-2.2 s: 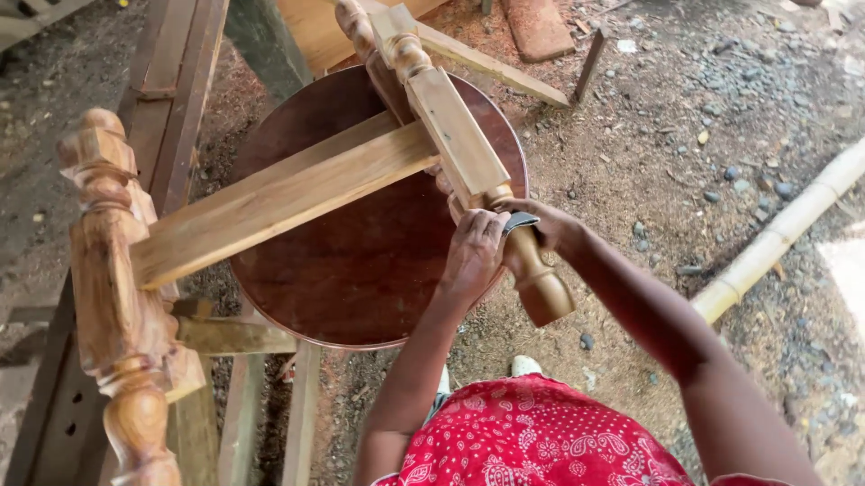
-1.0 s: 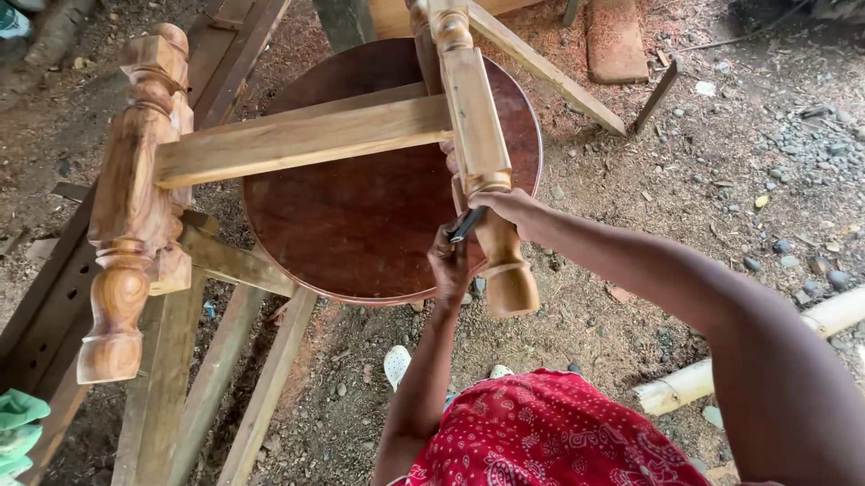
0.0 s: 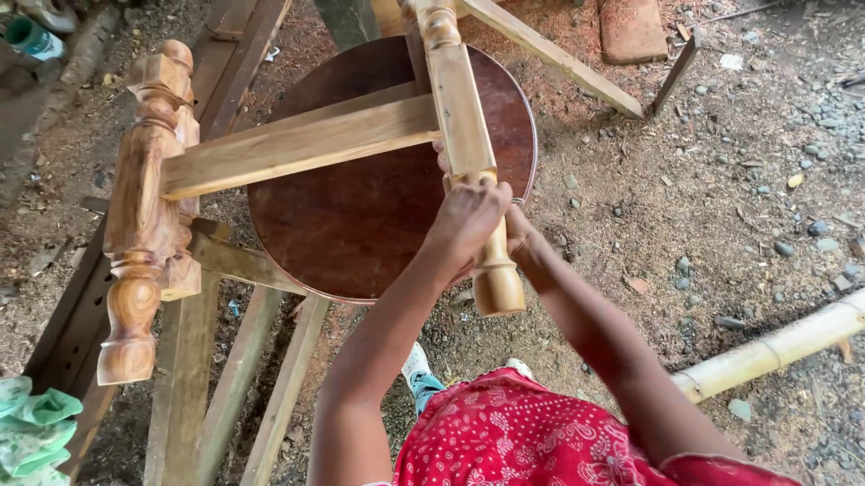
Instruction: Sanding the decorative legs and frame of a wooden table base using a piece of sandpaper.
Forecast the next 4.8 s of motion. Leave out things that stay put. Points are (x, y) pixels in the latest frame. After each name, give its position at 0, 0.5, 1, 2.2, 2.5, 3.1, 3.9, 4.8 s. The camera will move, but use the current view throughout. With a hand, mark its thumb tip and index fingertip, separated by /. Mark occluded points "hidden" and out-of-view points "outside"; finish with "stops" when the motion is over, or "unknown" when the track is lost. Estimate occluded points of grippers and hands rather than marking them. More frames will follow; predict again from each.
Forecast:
folded dark gray sandpaper: (488, 206) (501, 197) (466, 195) (456, 222) (480, 242) (478, 223) hidden hidden
left hand: (488, 202)/(492, 193) (488, 199)/(485, 207) (465, 202)/(466, 202) (458, 223)/(451, 228) (489, 238)/(484, 225) (468, 217)/(479, 223) (466, 212)/(490, 196) (458, 207)/(480, 193)
right hand: (468, 198)/(464, 199) (481, 195)/(459, 214) (491, 202)/(474, 209) (478, 210)/(508, 209) (492, 199)/(508, 210) (432, 152)/(460, 114) (434, 142)/(458, 88) (429, 139)/(456, 88)

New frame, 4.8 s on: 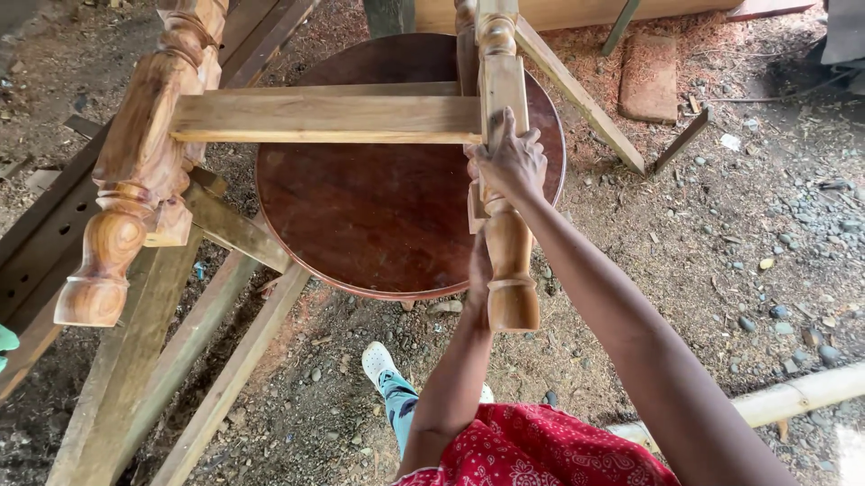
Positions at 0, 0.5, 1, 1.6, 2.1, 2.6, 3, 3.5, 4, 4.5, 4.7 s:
left hand: (486, 222)/(510, 214) (480, 226)/(488, 221) (485, 210)/(486, 219) (488, 216)/(490, 221) (491, 237)/(500, 236) (508, 244)/(515, 225) (487, 232)/(493, 230) (526, 243)/(518, 226) (508, 211)/(493, 217) (509, 188)/(498, 195) (526, 212)/(521, 192)
right hand: (475, 149)/(513, 105) (476, 149)/(515, 106) (467, 153)/(513, 108) (478, 149)/(512, 112) (463, 174)/(464, 127) (472, 171)/(470, 130) (469, 169)/(468, 131) (474, 148)/(468, 122) (469, 157)/(459, 134) (478, 145)/(449, 141) (481, 143)/(451, 140)

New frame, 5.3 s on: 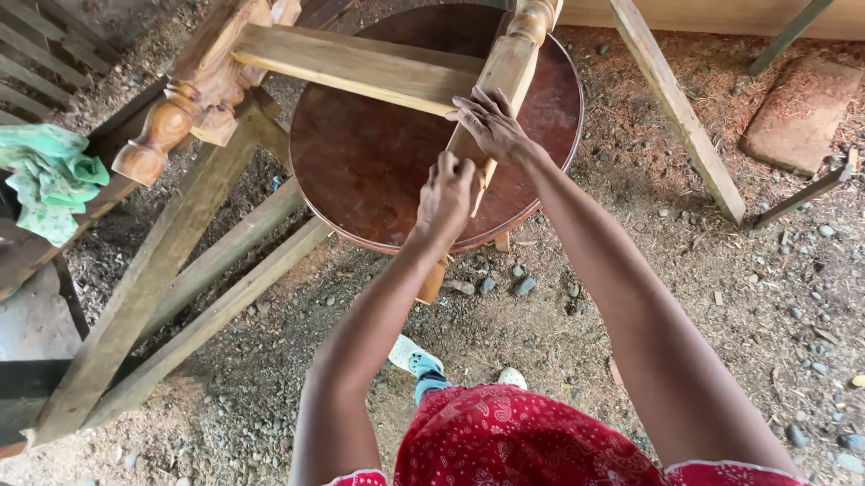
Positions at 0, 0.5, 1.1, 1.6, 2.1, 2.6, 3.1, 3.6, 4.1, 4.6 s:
folded dark gray sandpaper: hidden hidden hidden (396, 182) (436, 157) (433, 152) (439, 147) (434, 148) (426, 145) (439, 146)
left hand: (472, 178)/(469, 167) (443, 162)/(439, 174) (415, 182)/(421, 190) (375, 169)/(398, 156) (450, 169)/(445, 131) (441, 162)/(439, 155) (449, 153)/(441, 144) (443, 154)/(433, 146) (435, 151)/(427, 148) (447, 150)/(438, 145)
right hand: (461, 110)/(446, 112) (461, 122)/(450, 117) (442, 150)/(442, 119) (432, 151)/(444, 142) (431, 134)/(434, 127) (422, 198)/(501, 169) (422, 198)/(494, 167) (416, 193)/(491, 172) (416, 199)/(472, 184) (418, 196)/(470, 184)

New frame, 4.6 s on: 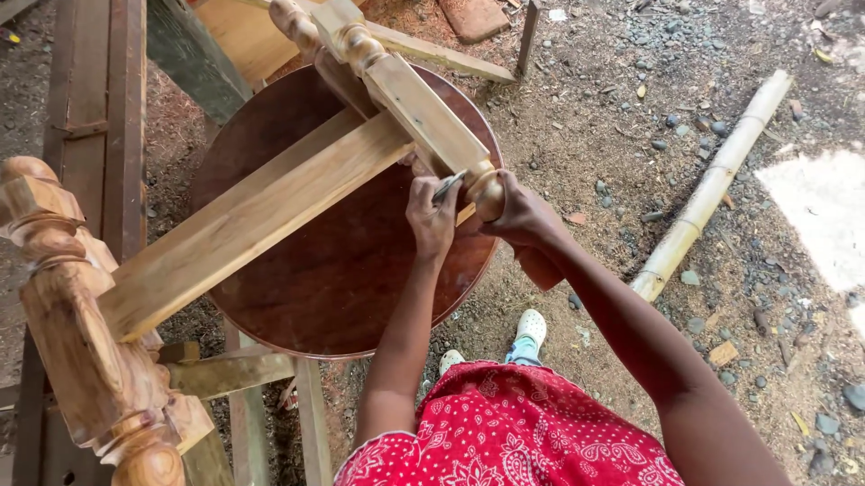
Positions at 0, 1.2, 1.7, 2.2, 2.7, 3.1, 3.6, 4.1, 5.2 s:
folded dark gray sandpaper: (447, 186) (448, 169) (438, 186) (435, 191) (448, 179) (485, 140) hidden hidden hidden
left hand: (458, 180)/(446, 187) (463, 170)/(451, 173) (450, 187)/(438, 190) (444, 184)/(431, 194) (459, 174)/(447, 184) (483, 151)/(473, 144) (507, 147)/(505, 142) (500, 135)/(499, 128) (494, 138)/(494, 130)

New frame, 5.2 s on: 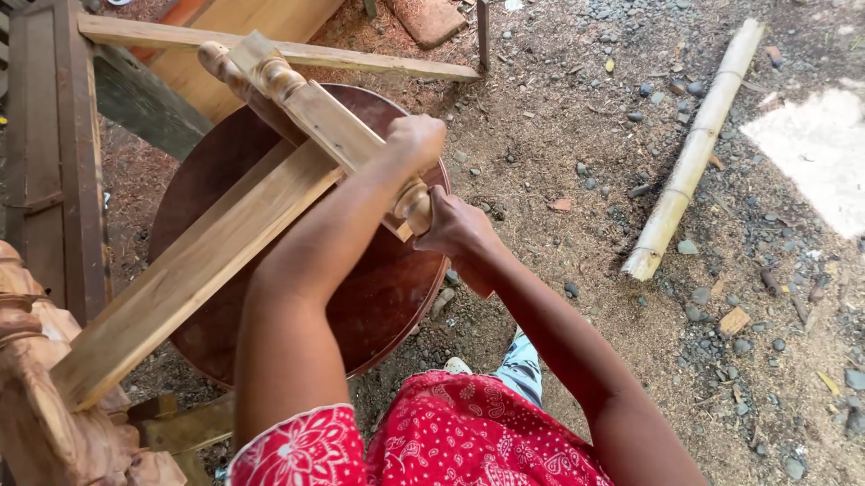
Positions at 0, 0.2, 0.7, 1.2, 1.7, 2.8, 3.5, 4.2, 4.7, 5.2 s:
folded dark gray sandpaper: hidden (431, 149) (427, 151) (423, 154) hidden (437, 142) (415, 154) (418, 170) (438, 139) (434, 157)
left hand: (427, 152)/(428, 144) (414, 159)/(416, 146) (421, 171)/(416, 154) (427, 159)/(416, 134) (425, 146)/(423, 146) (421, 148)/(418, 143) (410, 169)/(404, 162) (399, 181)/(402, 173) (426, 114)/(408, 96) (369, 128)/(329, 119)
right hand: (419, 246)/(435, 205) (418, 249)/(436, 208) (422, 252)/(438, 211) (421, 251)/(436, 209) (421, 250)/(436, 210) (423, 250)/(438, 212) (422, 249)/(436, 211) (434, 179)/(454, 112) (432, 155)/(430, 153) (427, 166)/(418, 160)

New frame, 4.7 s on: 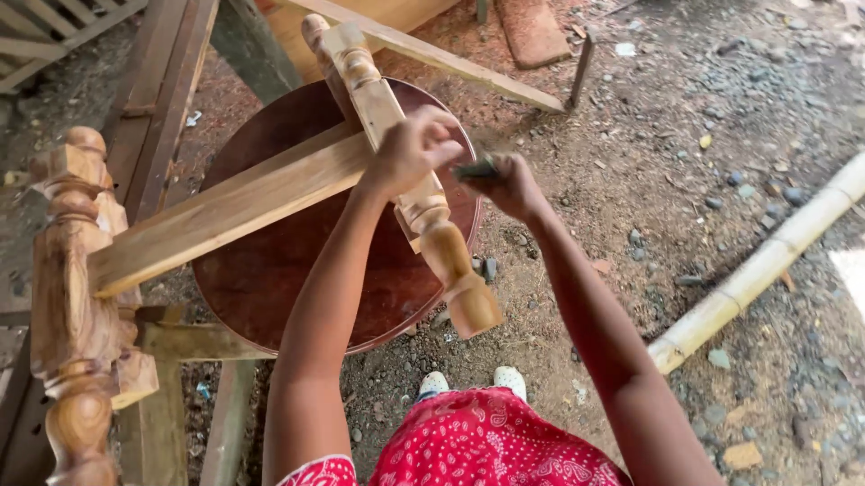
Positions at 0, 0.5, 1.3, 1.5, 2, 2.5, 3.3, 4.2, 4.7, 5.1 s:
folded dark gray sandpaper: (474, 170) (464, 186) (456, 174) (460, 182) (459, 188) (455, 170) (458, 169) (459, 184) (462, 189) (462, 192)
left hand: (459, 149)/(451, 126) (416, 137)/(384, 118) (411, 131)/(380, 115) (410, 130)/(380, 115) (406, 130)/(379, 115) (400, 130)/(378, 116) (400, 132)/(380, 118) (399, 130)/(384, 115) (398, 131)/(382, 116) (428, 151)/(383, 116)
right hand: (463, 183)/(463, 180) (453, 192)/(447, 184) (444, 185)/(440, 177) (448, 185)/(446, 179) (448, 192)/(446, 192) (444, 181)/(442, 175) (448, 176)/(445, 172) (447, 188)/(444, 182) (452, 191)/(447, 189) (455, 188)/(451, 187)

